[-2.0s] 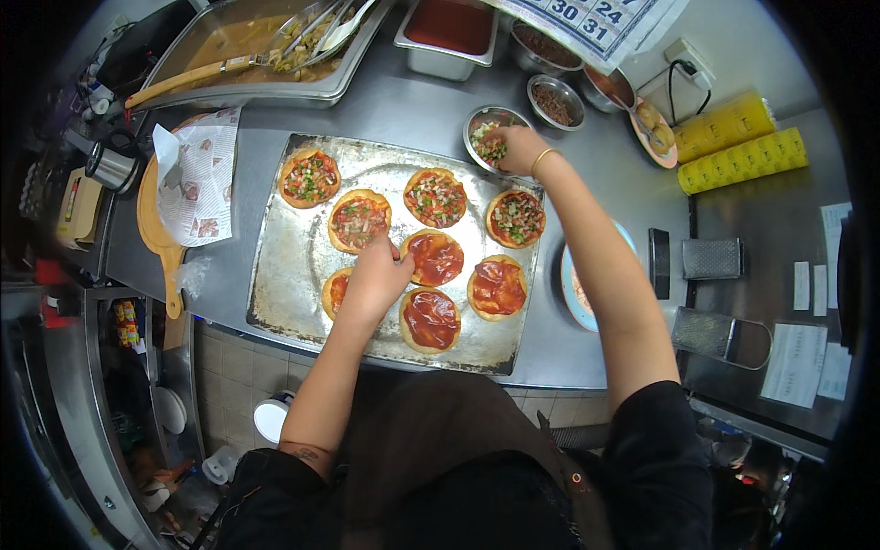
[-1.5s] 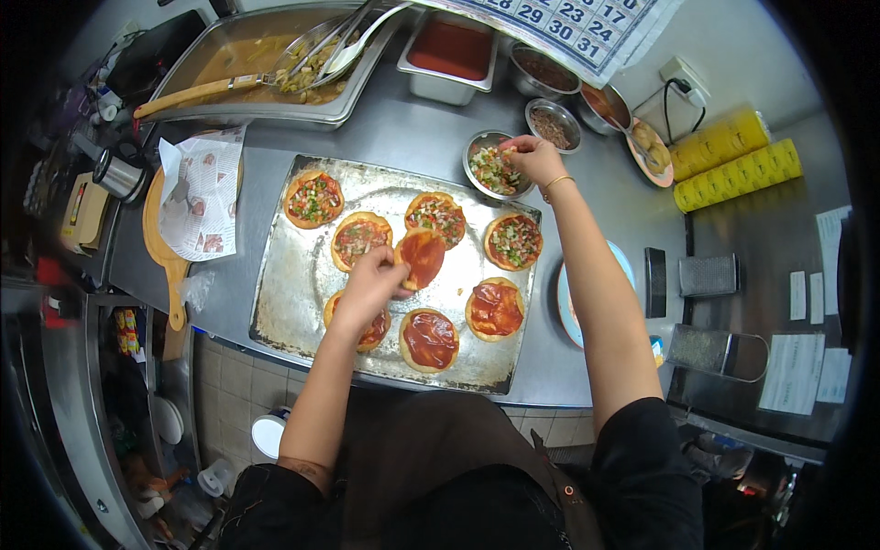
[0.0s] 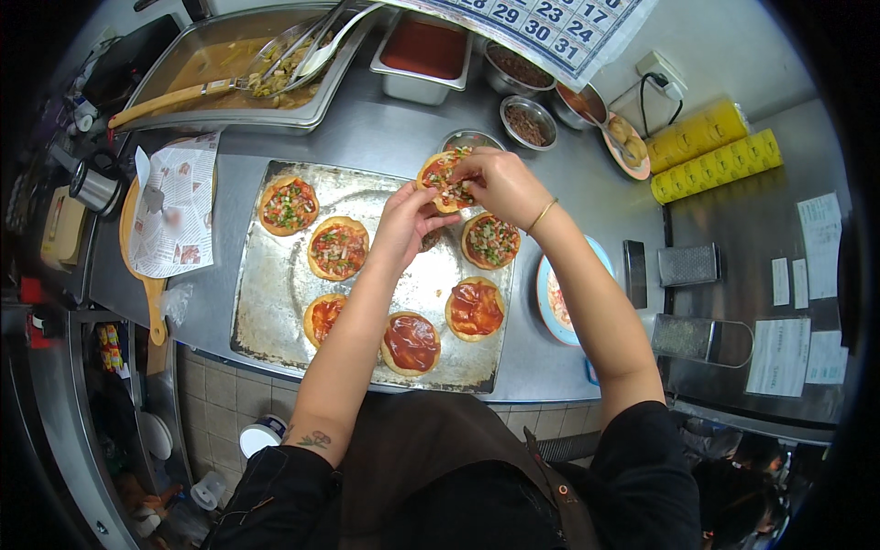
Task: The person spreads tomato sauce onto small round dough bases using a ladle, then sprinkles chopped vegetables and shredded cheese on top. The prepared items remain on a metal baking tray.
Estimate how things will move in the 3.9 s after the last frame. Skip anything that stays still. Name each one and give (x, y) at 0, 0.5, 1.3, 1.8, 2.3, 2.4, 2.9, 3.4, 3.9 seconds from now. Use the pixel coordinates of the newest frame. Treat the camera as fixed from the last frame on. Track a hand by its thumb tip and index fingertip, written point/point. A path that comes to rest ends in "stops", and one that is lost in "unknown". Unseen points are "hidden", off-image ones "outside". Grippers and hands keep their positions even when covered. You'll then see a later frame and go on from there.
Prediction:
mini pizza with tomato sauce: (447, 180) (438, 181) (434, 186) (430, 185) (412, 267) (410, 279) stops
mini pizza with tomato sauce: (327, 319) (327, 319) (327, 319) (327, 319) (327, 319) (327, 319) (327, 319) (327, 319) (324, 337)
left hand: (431, 187)/(440, 179) (424, 188)/(431, 183) (416, 192)/(426, 184) (409, 191)/(419, 182) (396, 267)/(393, 270) (395, 278)/(390, 282) (371, 285)/(359, 282) (306, 327)/(298, 320) (319, 327)/(313, 324)
right hand: (473, 179)/(463, 173) (475, 184)/(459, 179) (475, 199)/(449, 188) (486, 195)/(463, 192) (483, 172)/(471, 154) (471, 176)/(457, 153) (471, 157)/(468, 151) (476, 156)/(471, 149) (477, 173)/(471, 159)

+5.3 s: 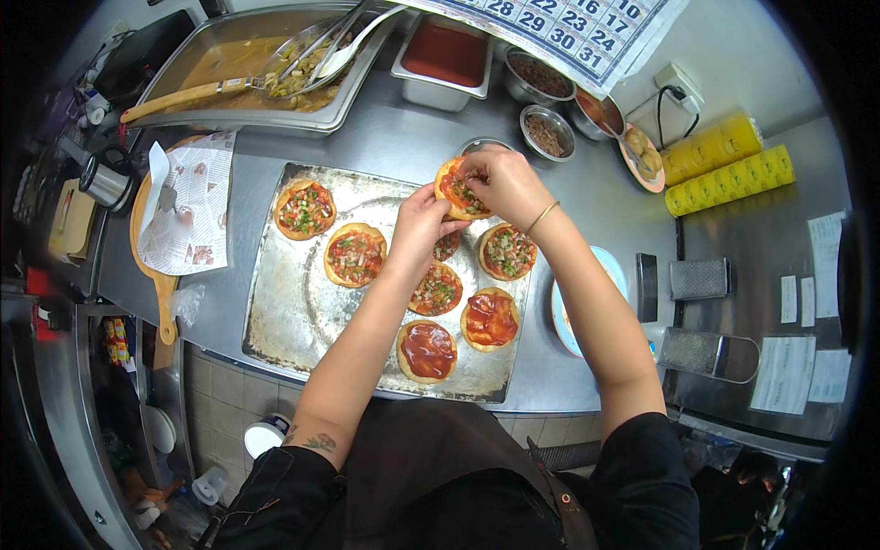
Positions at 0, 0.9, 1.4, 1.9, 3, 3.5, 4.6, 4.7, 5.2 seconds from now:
mini pizza with tomato sauce: (466, 188) (464, 191) (466, 195) (470, 196) (334, 336) (331, 328) stops
mini pizza with tomato sauce: (426, 351) (426, 351) (426, 351) (426, 351) (426, 351) (426, 351) (410, 360) (415, 330) (476, 175)
left hand: (448, 199)/(456, 183) (446, 203)/(453, 186) (448, 210)/(454, 190) (447, 213)/(453, 191) (309, 342)/(313, 319) (400, 370)/(390, 364) (388, 362)/(388, 354) (388, 335)/(389, 324) (453, 182)/(453, 178)
right hand: (472, 183)/(466, 176) (492, 189)/(486, 178) (480, 184)/(475, 173) (502, 161)/(498, 151) (482, 186)/(474, 173) (484, 185)/(472, 165) (489, 167)/(487, 159) (494, 158)/(490, 149) (497, 153)/(484, 140)

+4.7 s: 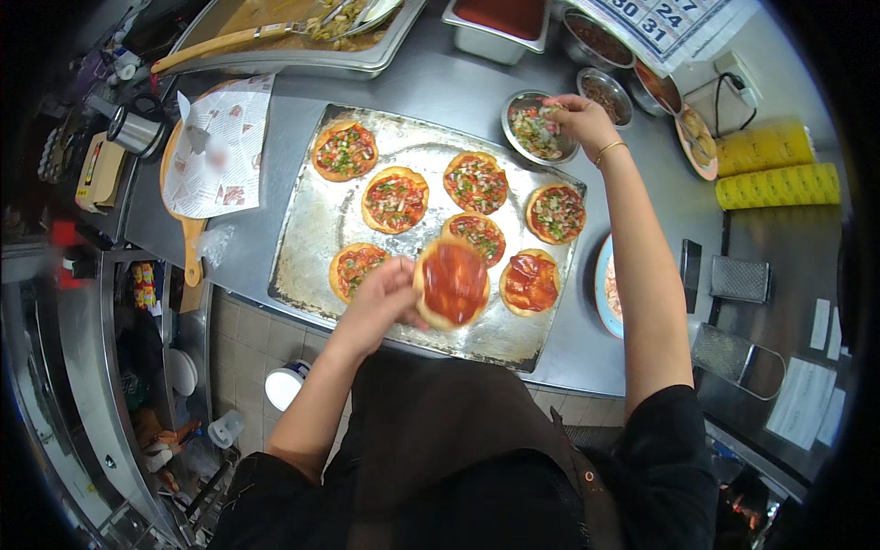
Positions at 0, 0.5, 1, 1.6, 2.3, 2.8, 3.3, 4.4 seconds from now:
mini pizza with tomato sauce: (451, 283) (528, 128) (525, 128) (528, 144) (522, 141) (516, 136) (445, 309) (440, 300)
left hand: (422, 286)/(424, 275) (503, 132)/(503, 128) (504, 136)/(505, 133) (504, 155)/(504, 149) (498, 153)/(496, 148) (489, 151)/(488, 146) (425, 322)/(422, 313) (525, 245)/(514, 241)
right hand: (547, 114)/(543, 105) (552, 106)/(538, 91) (532, 130)/(519, 116) (546, 126)/(537, 113) (554, 135)/(544, 123) (549, 119)/(539, 111) (544, 122)/(542, 117) (548, 131)/(541, 122)

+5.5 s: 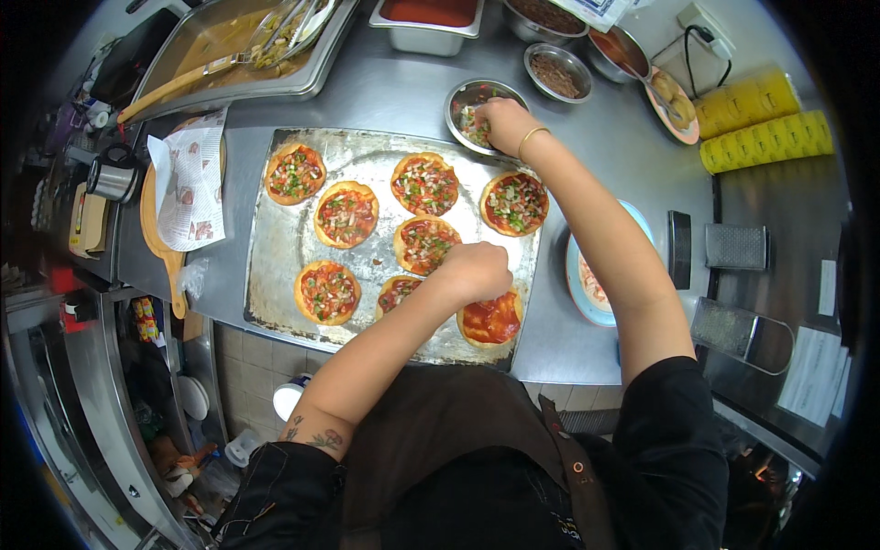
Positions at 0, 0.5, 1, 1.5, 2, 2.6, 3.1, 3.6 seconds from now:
mini pizza with tomato sauce: (490, 316) (496, 319) (489, 319) (486, 311) (493, 321) (481, 300) (470, 285) (489, 296)
left hand: (502, 275)/(490, 271) (480, 360)/(468, 346) (488, 347)/(460, 338) (500, 351)/(500, 336) (485, 357)/(499, 340) (473, 344)/(482, 317) (476, 323)/(441, 308) (499, 347)/(477, 325)
right hand: (493, 130)/(480, 125) (482, 119)/(486, 118) (470, 116)/(473, 111) (469, 105)/(463, 98) stops

